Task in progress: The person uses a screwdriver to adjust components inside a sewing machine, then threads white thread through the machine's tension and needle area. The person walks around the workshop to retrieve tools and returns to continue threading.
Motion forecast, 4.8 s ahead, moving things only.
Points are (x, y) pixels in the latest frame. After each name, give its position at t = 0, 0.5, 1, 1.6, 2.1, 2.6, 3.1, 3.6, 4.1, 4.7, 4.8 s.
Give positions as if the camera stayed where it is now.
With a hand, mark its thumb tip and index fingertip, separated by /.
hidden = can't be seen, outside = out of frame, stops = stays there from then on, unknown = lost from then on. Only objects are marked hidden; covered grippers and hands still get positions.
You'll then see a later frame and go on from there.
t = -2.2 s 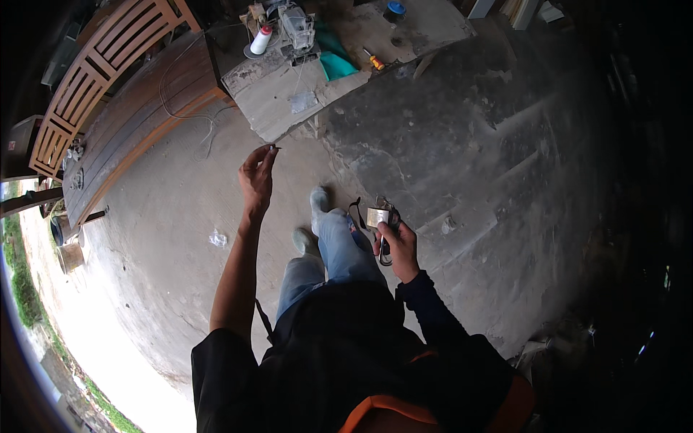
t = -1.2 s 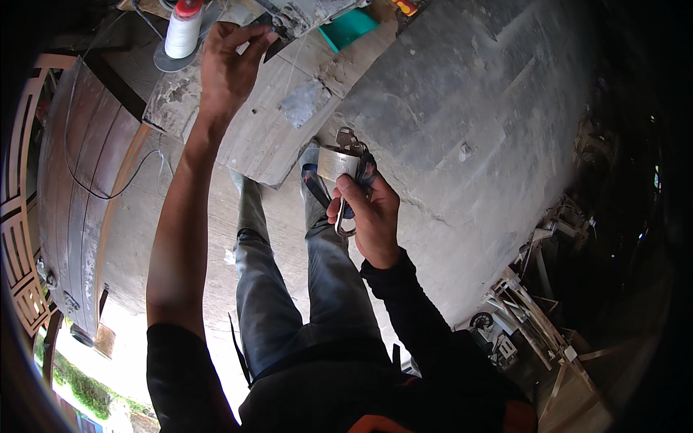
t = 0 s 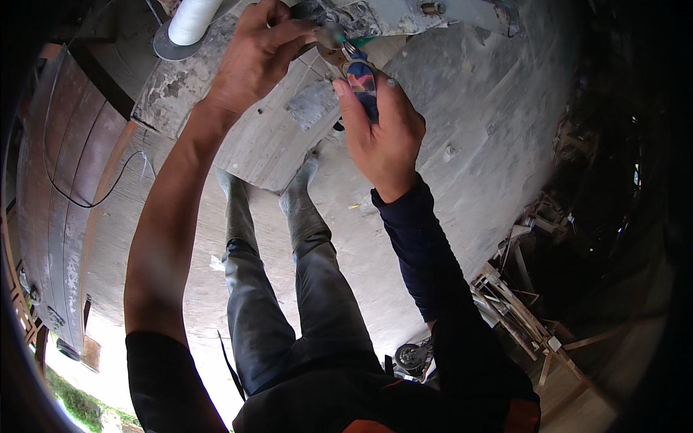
metal padlock with keys and blue lanyard: (344, 63) (338, 56) (329, 54) (349, 36) (340, 54) (333, 48) (347, 65) (351, 67) (351, 65) (354, 66) (347, 71)
small silver screw: hidden hidden hidden (321, 14) (313, 18) (306, 21) (299, 25) (321, 20) (326, 32) (208, 25) outside
left hand: (300, 40)/(313, 28) (298, 43)/(302, 34) (295, 41)/(300, 30) (316, 23)/(320, 12) unknown
right hand: (341, 87)/(359, 77) (335, 77)/(351, 61) (324, 74)/(340, 61) (351, 57)/(367, 45) (341, 76)/(355, 57) (330, 71)/(348, 51) (350, 86)/(368, 80) (357, 85)/(373, 78) (365, 77)/(373, 70) (366, 82)/(370, 76) (357, 88)/(365, 79)

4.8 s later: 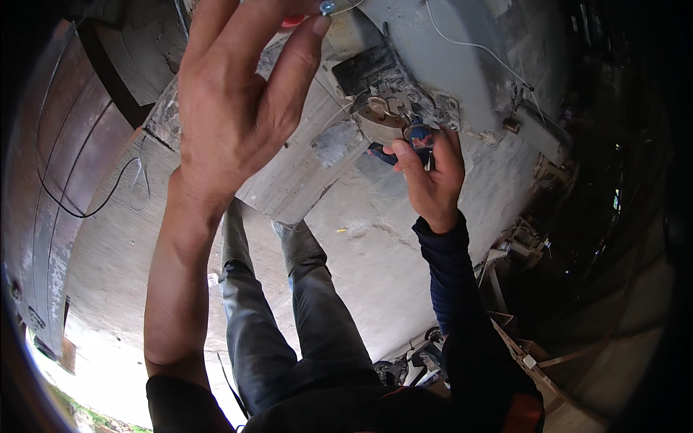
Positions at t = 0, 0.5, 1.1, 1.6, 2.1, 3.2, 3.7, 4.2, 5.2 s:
metal padlock with keys and blue lanyard: (384, 122) (278, 155) (402, 99) (426, 50) (421, 73) (421, 73) hidden hidden hidden
small silver screw: (326, 9) hidden hidden hidden hidden hidden hidden (347, 38) (385, 118)
left hand: (302, 31)/(311, 4) (325, 13)/outside (234, 4)/outside outside outside outside outside outside outside
right hand: (399, 147)/(406, 139) (286, 161)/(290, 160) (416, 104)/(402, 105) (410, 76)/(413, 73) (301, 89)/(313, 95) outside outside (328, 44)/(350, 51) (366, 116)/(371, 112)

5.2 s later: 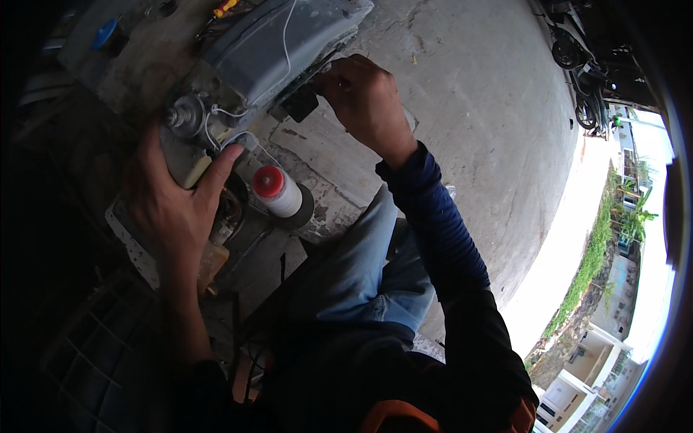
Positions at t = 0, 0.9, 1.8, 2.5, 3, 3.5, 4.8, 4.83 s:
small silver screw: (326, 68) (323, 75) hidden hidden hidden hidden (338, 59) (337, 58)

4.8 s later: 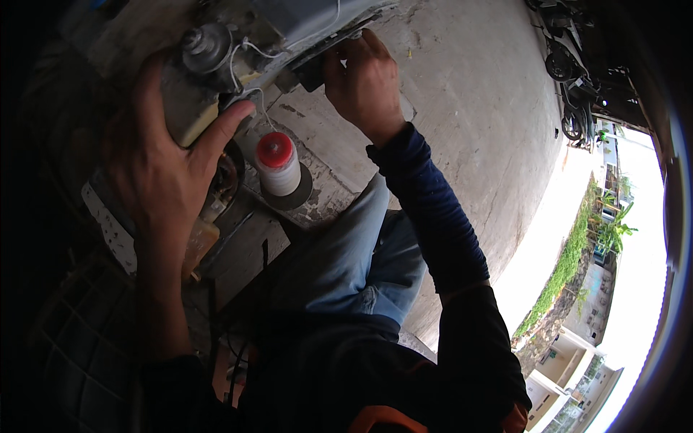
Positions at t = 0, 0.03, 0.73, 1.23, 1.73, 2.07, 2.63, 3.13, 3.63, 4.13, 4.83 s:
small silver screw: (355, 35) (354, 33) (345, 45) (348, 45) (354, 43) (353, 45) (349, 43) (346, 40) (336, 45) (342, 43) (350, 42)
left hand: (238, 109)/(160, 54) (237, 109)/(160, 55) (230, 121)/(154, 66) (231, 124)/(152, 71) (232, 119)/(157, 66) (231, 121)/(158, 73) (231, 126)/(154, 70) (228, 115)/(153, 65) (228, 118)/(151, 70) (235, 117)/(157, 63) (235, 114)/(157, 61)
right hand: (329, 56)/(333, 55) (329, 55)/(333, 54) (347, 50)/(342, 47) (337, 54)/(339, 51) (337, 52)/(345, 46) (337, 55)/(347, 52) (336, 61)/(337, 58) (338, 50)/(339, 50) (334, 58)/(337, 55) (334, 59)/(333, 53) (353, 53)/(353, 48)

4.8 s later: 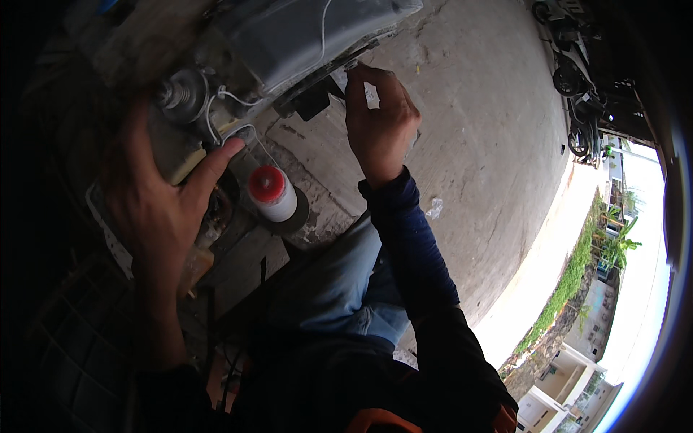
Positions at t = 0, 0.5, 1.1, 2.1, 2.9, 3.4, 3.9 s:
left hand: (230, 144)/(151, 90) (232, 145)/(151, 92) (231, 146)/(152, 91) (241, 136)/(168, 79) (230, 132)/(156, 79) (244, 126)/(170, 76) (254, 130)/(179, 68)
right hand: (353, 78)/(353, 72) (321, 93)/(319, 92) (345, 73)/(346, 75) (347, 69)/(348, 70) (326, 75)/(333, 74) (313, 81)/(336, 84) (426, 87)/(423, 84)

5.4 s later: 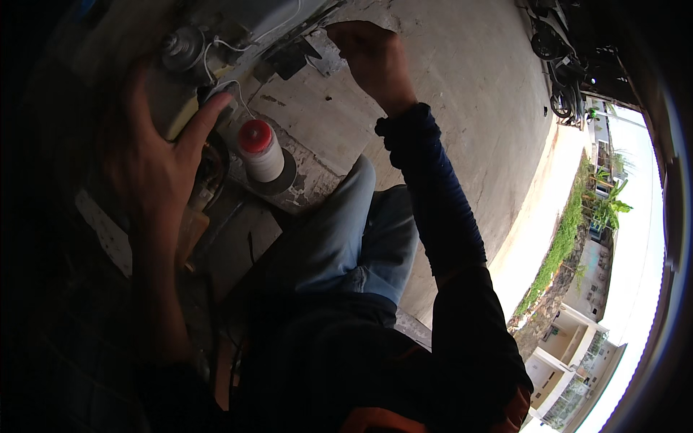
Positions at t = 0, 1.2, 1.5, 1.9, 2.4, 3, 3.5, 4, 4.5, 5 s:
left hand: (221, 99)/(149, 57) (220, 103)/(143, 61) (219, 104)/(145, 61) (220, 103)/(145, 61) (220, 102)/(144, 59) (219, 103)/(142, 59) (219, 103)/(142, 62) (213, 103)/(135, 63) stops
right hand: (341, 38)/(334, 31) (306, 46)/(303, 43) (331, 31)/(328, 30) (340, 37)/(331, 27) (316, 30)/(324, 28) (311, 37)/(312, 33) (310, 44)/(308, 43) (313, 39)/(314, 35) (310, 39)/(304, 31) (297, 50)/(298, 45)

